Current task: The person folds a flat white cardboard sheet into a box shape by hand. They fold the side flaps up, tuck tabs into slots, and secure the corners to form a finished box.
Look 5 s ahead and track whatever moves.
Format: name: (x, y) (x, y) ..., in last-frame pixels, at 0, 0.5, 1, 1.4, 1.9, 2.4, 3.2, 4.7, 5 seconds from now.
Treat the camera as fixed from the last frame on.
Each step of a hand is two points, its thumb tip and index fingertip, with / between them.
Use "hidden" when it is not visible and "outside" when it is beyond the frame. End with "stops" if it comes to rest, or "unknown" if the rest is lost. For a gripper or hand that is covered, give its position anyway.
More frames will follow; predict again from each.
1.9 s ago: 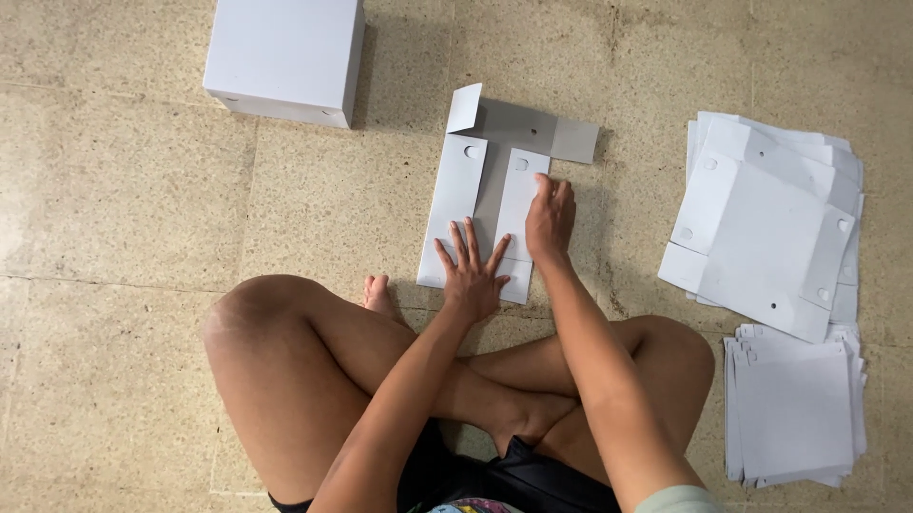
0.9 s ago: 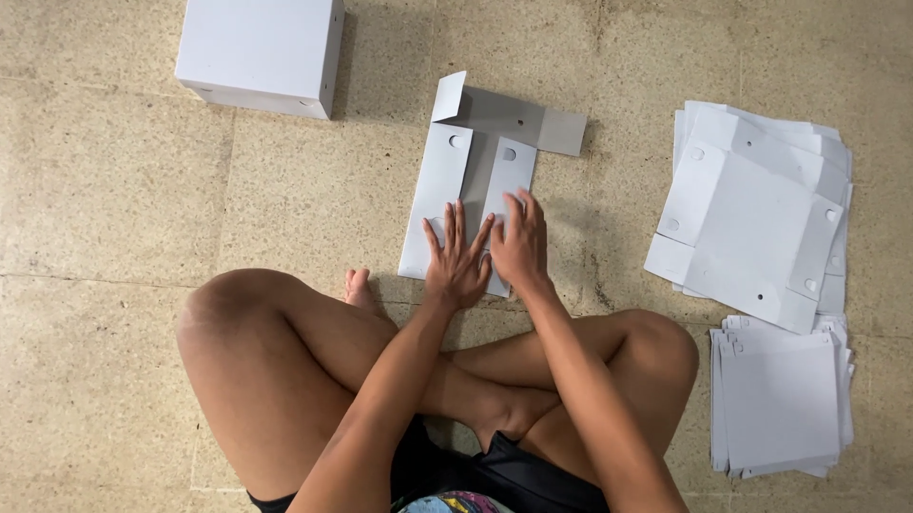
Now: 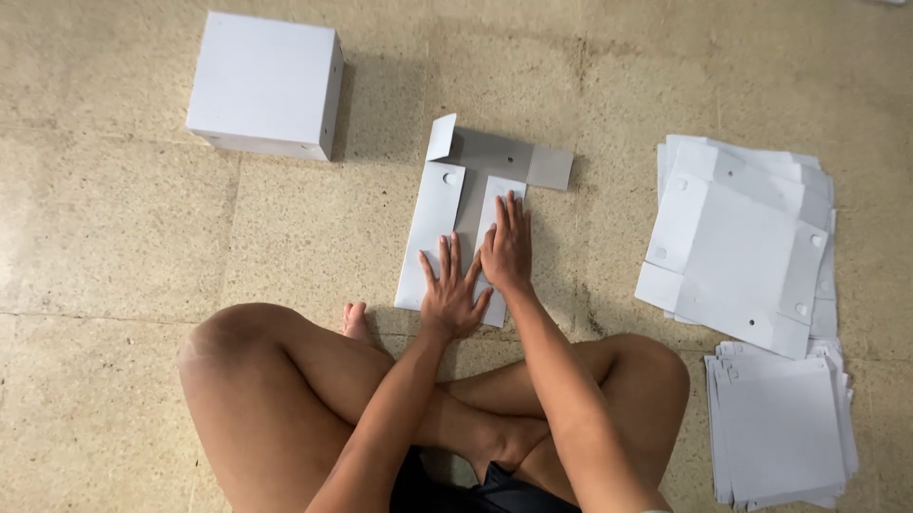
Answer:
white cardboard box blank with grey inside: (469, 225) (503, 237) (449, 220) (447, 221) (438, 228) (438, 212) (442, 216) (443, 213) (461, 208)
left hand: (491, 289)/(483, 251) (469, 280)/(480, 245) (483, 276)/(474, 253) (474, 284)/(474, 257) (478, 291)/(489, 255) (480, 288)/(486, 241) (487, 287)/(507, 257) (485, 288)/(498, 253) (486, 288)/(489, 246)
right hand: (492, 225)/(495, 196) (514, 282)/(524, 254) (532, 306)/(550, 251) (535, 296)/(535, 259) (493, 335)/(518, 257) (517, 266)/(541, 242) (515, 273)/(515, 259) (524, 231)/(520, 211) (539, 267)/(533, 249)

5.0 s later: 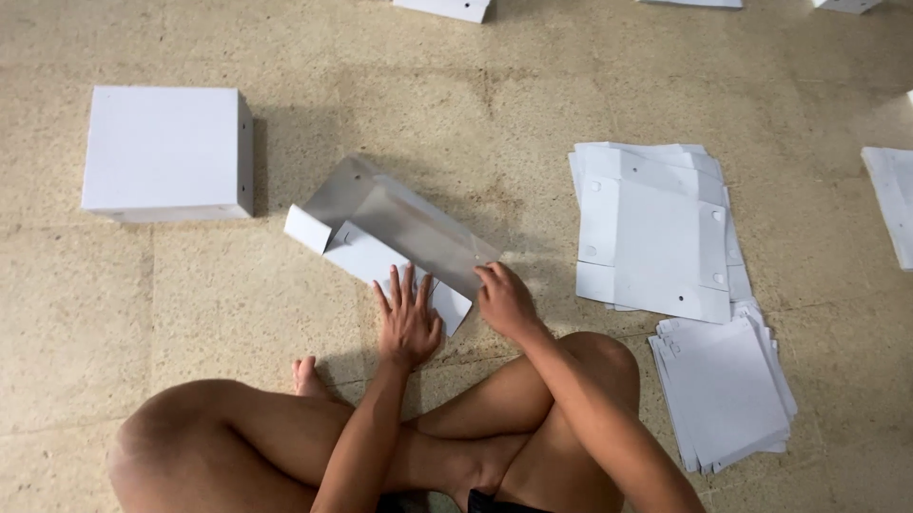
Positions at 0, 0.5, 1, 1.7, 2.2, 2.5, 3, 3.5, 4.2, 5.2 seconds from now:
white cardboard box blank with grey inside: (397, 242) (399, 246) (406, 246) (413, 248) (415, 243) (415, 241) (423, 249) (426, 277) (438, 251) (437, 248)
left hand: (435, 316)/(431, 275) (448, 318)/(434, 283) (449, 319)/(425, 300) (433, 315)/(425, 299) (422, 310)/(420, 299) (416, 308)/(420, 299) (399, 306)/(404, 282) (413, 361)/(365, 310) (376, 307)/(337, 277) (397, 333)/(397, 320)
right hand: (483, 286)/(473, 270) (485, 253)/(534, 214) (489, 273)/(491, 266) (479, 265)/(483, 265) (484, 279)/(501, 256) (481, 287)/(486, 276) (493, 267)/(491, 243) (481, 305)/(494, 328) (453, 312)/(460, 311) (440, 318)/(448, 309)

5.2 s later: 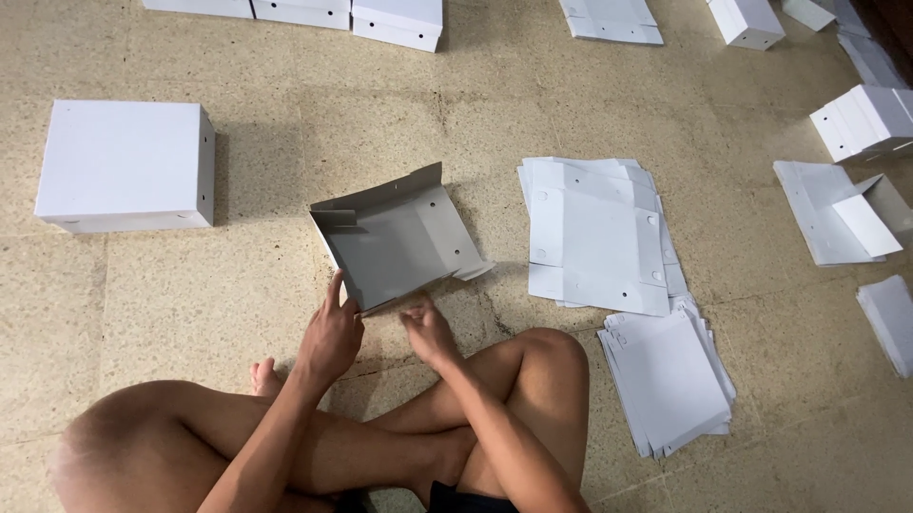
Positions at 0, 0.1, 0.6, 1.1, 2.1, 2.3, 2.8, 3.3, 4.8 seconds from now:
white cardboard box blank with grey inside: (395, 245) (394, 251) (373, 250) (376, 247) (347, 258) (342, 259) (336, 271) (353, 283) (372, 295)
left hand: (358, 326)/(358, 314) (340, 324)/(343, 318) (339, 334)/(348, 315) (328, 321)/(331, 308) (343, 324)/(332, 296) (358, 313)/(334, 280) (325, 325)/(290, 264) (315, 341)/(286, 285) (323, 341)/(300, 279)
right hand: (400, 311)/(408, 304) (428, 299)/(453, 287) (429, 294)/(446, 269) (462, 270)/(466, 270) (399, 312)/(394, 309) (391, 331)/(386, 306) (429, 282)/(463, 247) (424, 300)/(421, 270) (436, 294)/(458, 291)

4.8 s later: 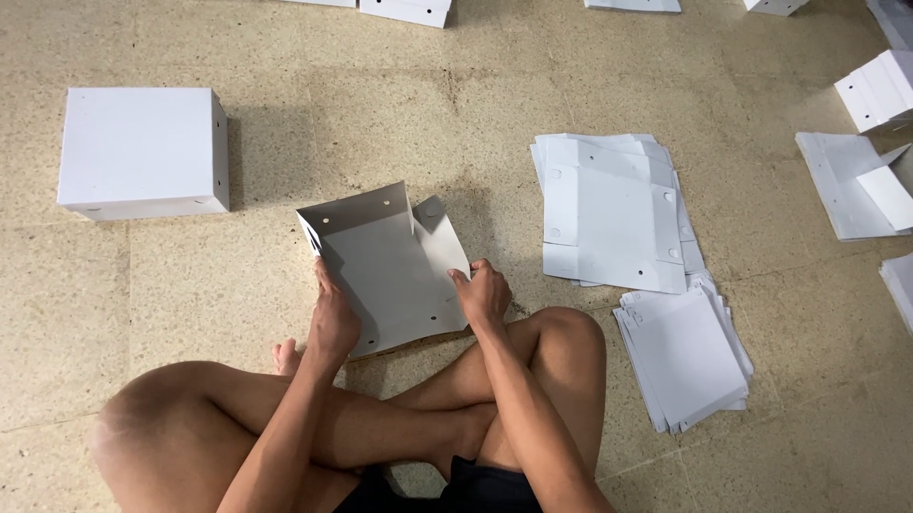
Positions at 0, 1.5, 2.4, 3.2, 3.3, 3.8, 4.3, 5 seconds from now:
white cardboard box blank with grey inside: (388, 274) (386, 274) (377, 269) (386, 269) (385, 268) (370, 266) stops
left hand: (342, 319)/(317, 259) (351, 317)/(316, 262) (332, 318)/(297, 267) (339, 320)/(308, 269) (339, 320)/(307, 270) (319, 311)/(287, 270) (336, 312)/(294, 277) (335, 318)/(302, 280)
right hand: (451, 272)/(472, 270) (456, 281)/(482, 272) (446, 298)/(448, 292) (457, 283)/(472, 283) (459, 279)/(472, 279) (438, 302)/(438, 262) (440, 286)/(444, 261) (443, 299)/(442, 278)

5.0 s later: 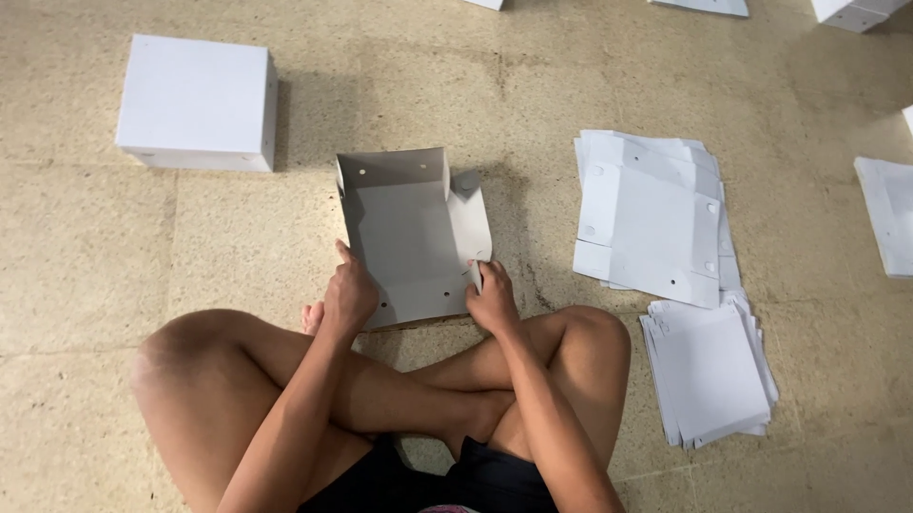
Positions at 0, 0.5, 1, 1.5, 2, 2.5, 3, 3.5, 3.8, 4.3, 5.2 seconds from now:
white cardboard box blank with grey inside: (408, 239) (404, 234) (409, 233) (418, 236) (405, 238) (429, 219) (425, 216) (422, 214) (406, 215) (393, 180) (427, 229)
left hand: (363, 289)/(335, 249) (368, 290)/(338, 249) (374, 284)/(346, 248) (361, 288)/(351, 271) (340, 276)/(340, 288) (382, 272)/(371, 259) (384, 258)/(367, 240) (378, 259)/(371, 250) (400, 258)/(369, 268) (390, 264)/(390, 254) (396, 286)/(385, 263)
right hand: (471, 284)/(472, 264) (446, 289)/(467, 265) (476, 266)/(492, 248) (473, 263)/(489, 262) (441, 312)/(475, 249) (467, 275)/(473, 266) (452, 275)/(460, 252) (462, 269)/(466, 271) (413, 293)/(433, 277) (406, 317)/(399, 280) (463, 281)/(469, 262)

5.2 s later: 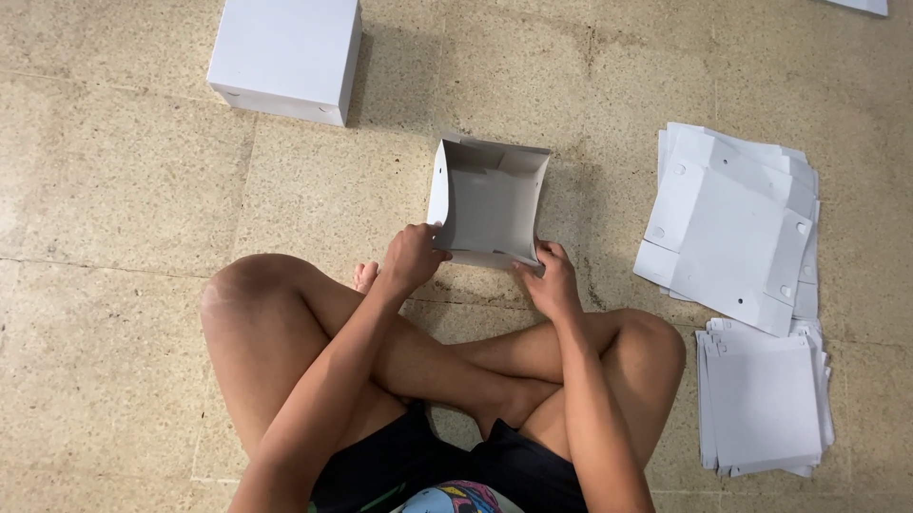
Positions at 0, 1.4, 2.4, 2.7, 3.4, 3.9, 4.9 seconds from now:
left hand: (448, 256)/(440, 232) (451, 232)/(437, 194) (456, 223)/(447, 197) (453, 229)/(448, 207) (448, 231)/(449, 212) (446, 231)/(443, 209) (455, 259)/(457, 254)
right hand: (517, 262)/(525, 244) (507, 253)/(525, 219) (520, 244)/(531, 223) (513, 242)/(525, 226) (515, 246)/(522, 224) (513, 246)/(525, 222) (527, 248)/(549, 235)

